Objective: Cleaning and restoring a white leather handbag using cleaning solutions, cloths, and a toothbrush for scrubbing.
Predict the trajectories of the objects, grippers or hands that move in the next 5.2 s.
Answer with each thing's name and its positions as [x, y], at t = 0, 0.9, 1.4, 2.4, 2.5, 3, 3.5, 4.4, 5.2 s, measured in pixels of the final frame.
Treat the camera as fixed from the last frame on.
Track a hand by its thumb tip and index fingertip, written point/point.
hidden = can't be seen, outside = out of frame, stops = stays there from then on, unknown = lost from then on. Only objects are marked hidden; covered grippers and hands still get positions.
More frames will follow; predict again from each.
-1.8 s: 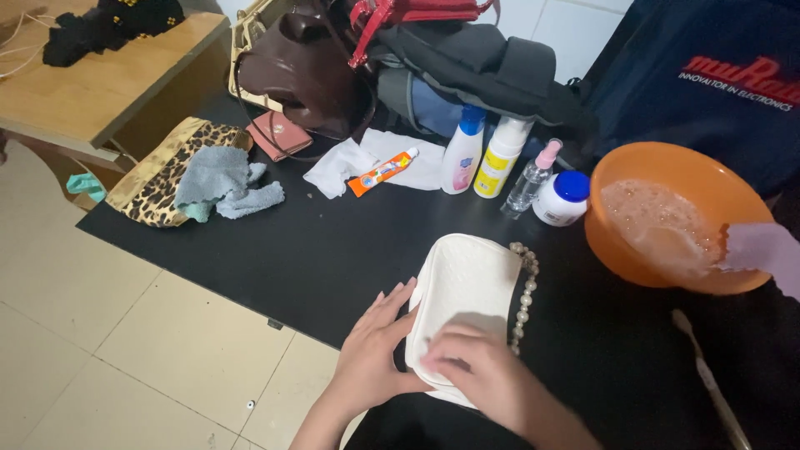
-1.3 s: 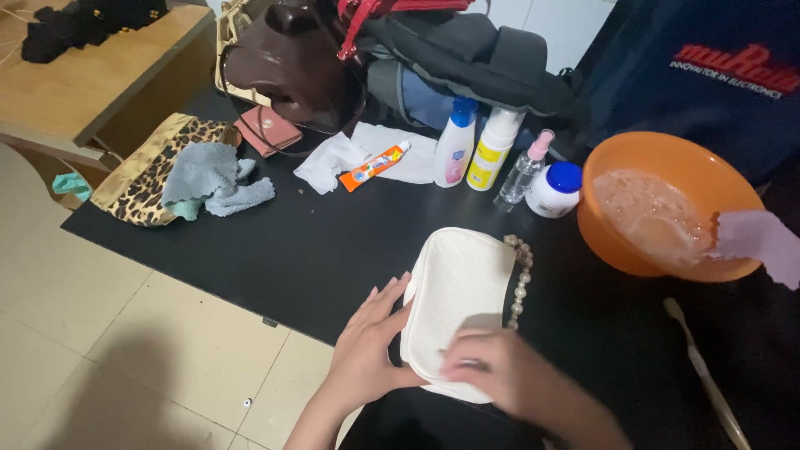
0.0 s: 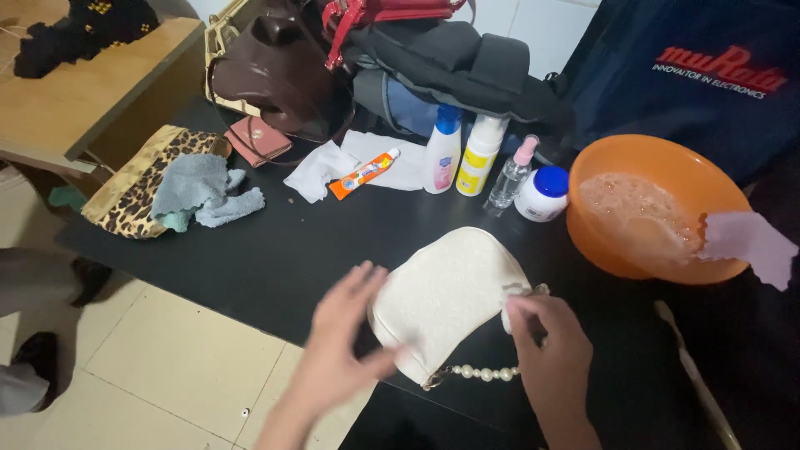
white leather handbag with pearl strap: [448, 297] [454, 289] [451, 291] [448, 292] [445, 292] [444, 288] [445, 292] [460, 281] [447, 289]
small white cotton pad: [510, 306] [431, 327] [476, 298] [496, 245] [487, 250] [442, 286] [468, 238] [380, 285] [413, 378]
left hand: [407, 349]/[384, 272] [445, 385]/[399, 282] [441, 390]/[398, 281] [441, 391]/[399, 279] [442, 390]/[400, 280] [439, 390]/[398, 280] [441, 389]/[398, 279] [437, 391]/[360, 276] [443, 389]/[360, 280]
right hand: [509, 309]/[510, 301] [435, 348]/[433, 351] [486, 318]/[481, 317] [499, 246]/[498, 247] [488, 254]/[485, 263] [441, 301]/[463, 311] [465, 244]/[472, 253] [382, 301]/[391, 319] [419, 380]/[435, 391]

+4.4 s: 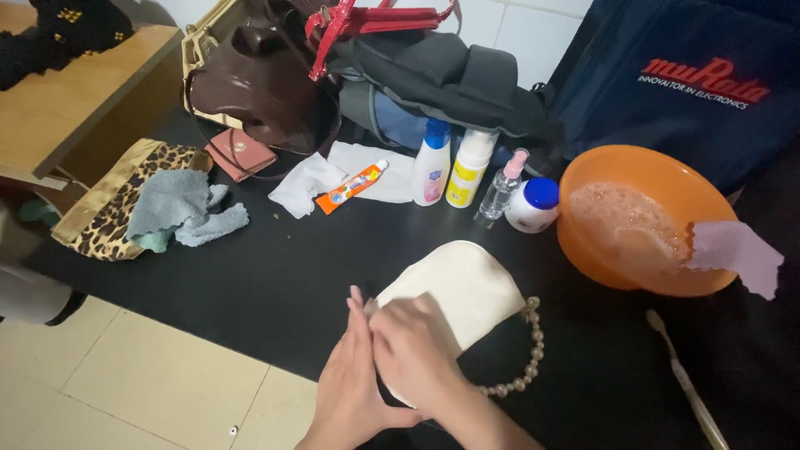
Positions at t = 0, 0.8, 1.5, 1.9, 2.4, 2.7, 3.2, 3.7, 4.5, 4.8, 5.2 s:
white leather handbag with pearl strap: [452, 300] [440, 310] [440, 316] [441, 301] [415, 285] [411, 285] [450, 328] [464, 296] [475, 300] [450, 311] [482, 292]
small white cotton pad: [370, 307] [407, 408] [435, 401] [553, 344] [497, 351] [496, 351] [532, 323] [496, 266] [501, 372] [501, 365] [490, 327]
left hand: [432, 415]/[349, 299] [438, 414]/[350, 304] [433, 418]/[357, 303] [411, 348]/[400, 299] [334, 256]/[372, 290] [350, 269]/[367, 317] [446, 291]/[416, 352] [488, 284]/[507, 318] [450, 276]/[465, 301] [410, 243]/[438, 272] [480, 311]/[451, 240]
right hand: [373, 324]/[382, 343] [414, 410]/[430, 421] [445, 400]/[443, 414] [569, 355]/[563, 346] [514, 355]/[501, 363] [512, 359]/[501, 361] [544, 346]/[542, 341] [499, 304]/[503, 285] [503, 375]/[496, 373] [514, 379]/[508, 368] [496, 331]/[491, 324]

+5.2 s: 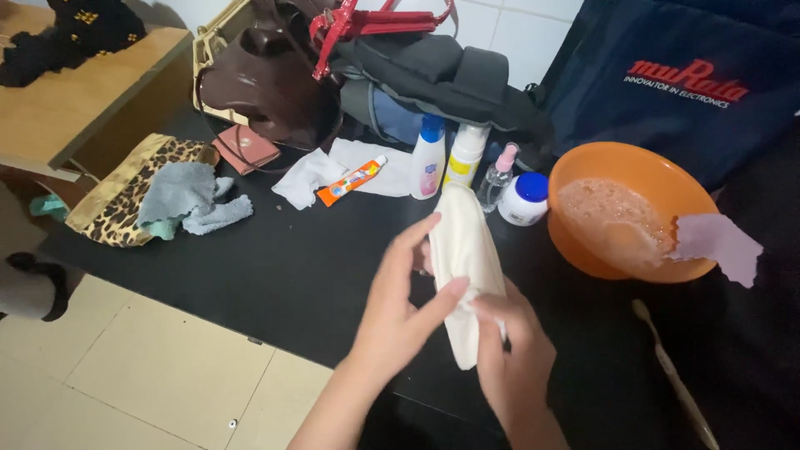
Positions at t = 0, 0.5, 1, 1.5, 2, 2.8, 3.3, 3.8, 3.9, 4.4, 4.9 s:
white leather handbag with pearl strap: [466, 269] [442, 275] [447, 263] [449, 292] [467, 286] [477, 293] [470, 294] stops
small white cotton pad: [475, 304] [447, 270] [440, 251] [441, 273] [475, 247] [473, 319] [481, 284] [465, 312] [479, 286] [483, 278] [487, 266]
left hand: [462, 281]/[437, 219] [416, 264]/[394, 270] [425, 293]/[419, 234] [413, 296]/[424, 262] [443, 314]/[445, 277] [438, 332]/[426, 292] [453, 328]/[432, 286] [452, 339]/[441, 280] stops
right hand: [481, 308]/[476, 300] [468, 267]/[458, 268] [444, 242]/[445, 245] [450, 262]/[448, 271] [490, 253]/[475, 233] [500, 324]/[491, 312] [496, 294]/[500, 285] [451, 307]/[455, 305] [486, 294]/[484, 292] [493, 286]/[493, 276] [488, 283]/[479, 274]

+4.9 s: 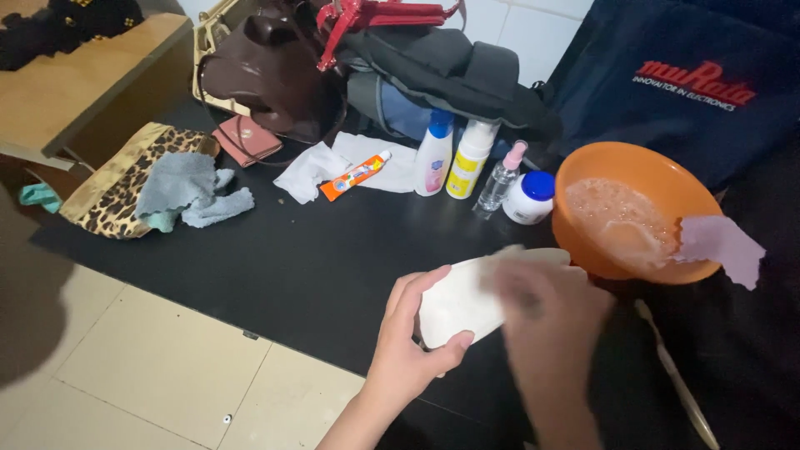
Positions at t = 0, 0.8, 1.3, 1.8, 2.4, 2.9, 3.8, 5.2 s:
white leather handbag with pearl strap: [481, 292] [489, 296] [496, 294] [481, 294] [429, 308] stops
small white cotton pad: [500, 265] [526, 287] [543, 296] [546, 305] [525, 321] [495, 297] [516, 296] [472, 313]
left hand: [466, 339]/[450, 274] [471, 339]/[443, 266] [468, 335]/[443, 263] [456, 302]/[462, 258] [499, 310]/[503, 274] [493, 321]/[496, 269] [498, 322]/[496, 261] [487, 340]/[493, 264]
right hand: [501, 282]/[492, 272] [524, 300]/[532, 289] [550, 296]/[557, 299] [556, 305]/[537, 286] [534, 324]/[509, 326] [497, 310]/[497, 297] [514, 310]/[511, 303] [476, 322]/[474, 313]

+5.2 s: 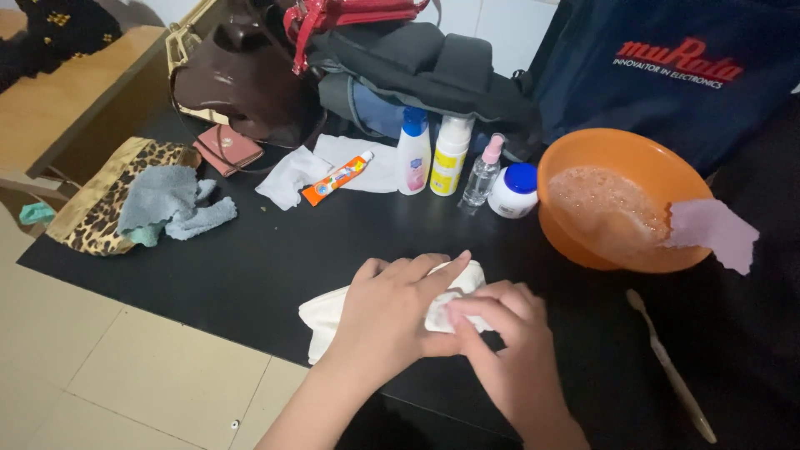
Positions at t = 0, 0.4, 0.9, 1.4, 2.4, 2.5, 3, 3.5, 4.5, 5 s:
white leather handbag with pearl strap: [400, 310] [400, 309] [388, 324] [385, 318] [383, 304] [392, 304] [398, 308] [393, 303] [391, 296] [398, 297]
small white cotton pad: [448, 312] [494, 280] [436, 327] [429, 309] [412, 272] [456, 276] [489, 259] [464, 283] [462, 276] [479, 313]
left hand: [464, 339]/[466, 262] [474, 354]/[467, 253] [445, 313]/[463, 264] [454, 333]/[450, 249] [369, 295]/[373, 242] [370, 298]/[374, 242] [368, 306]/[398, 270] [358, 302]/[378, 258] [332, 290]/[343, 270] [314, 283]/[338, 282]
right hand: [452, 322]/[450, 312] [517, 285]/[514, 290] [470, 332]/[468, 334] [446, 312]/[435, 312] [463, 289]/[439, 284] [502, 294]/[476, 296] [501, 271]/[505, 277] [500, 282]/[484, 275] [501, 300]/[488, 292] [494, 325]/[492, 313]

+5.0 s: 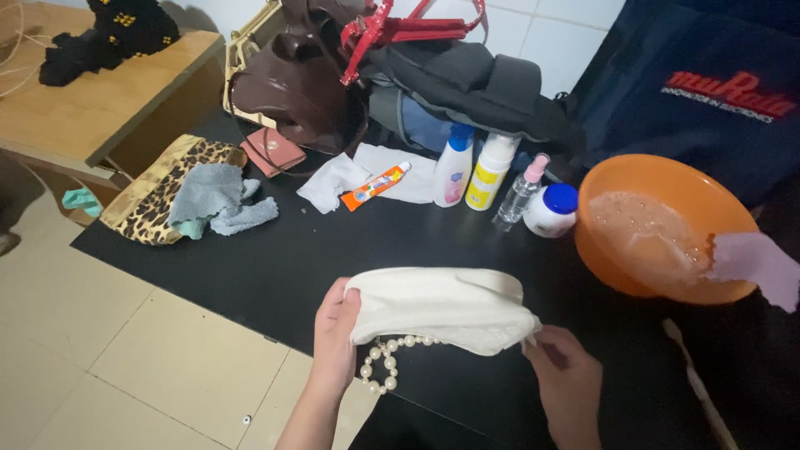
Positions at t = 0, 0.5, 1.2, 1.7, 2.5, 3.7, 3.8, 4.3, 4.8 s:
white leather handbag with pearl strap: [440, 310] [439, 304] [452, 277] [470, 254] [470, 254] [470, 254] [470, 254] [470, 254] [486, 278]
small white cotton pad: [531, 333] [568, 341] [587, 321] [516, 315] [387, 116] stops
crumpled white wipe: [330, 183] [330, 183] [330, 183] [330, 183] [330, 183] [330, 183] [330, 183] [327, 180] [420, 250]
left hand: [354, 289]/[374, 290] [351, 271]/[378, 271] [514, 345]/[491, 327] [517, 328]/[527, 319] [357, 217]/[358, 184] [326, 212]/[339, 189] [334, 208]/[340, 188] [320, 176]/[314, 186] [434, 270]/[416, 220]
right hand: [525, 345]/[523, 333] [565, 353]/[558, 342] [568, 339]/[574, 334] [500, 377]/[497, 358] [534, 354]/[520, 330] [531, 364]/[520, 337] [532, 359]/[526, 333] [541, 355]/[526, 334] [527, 335]/[553, 301]

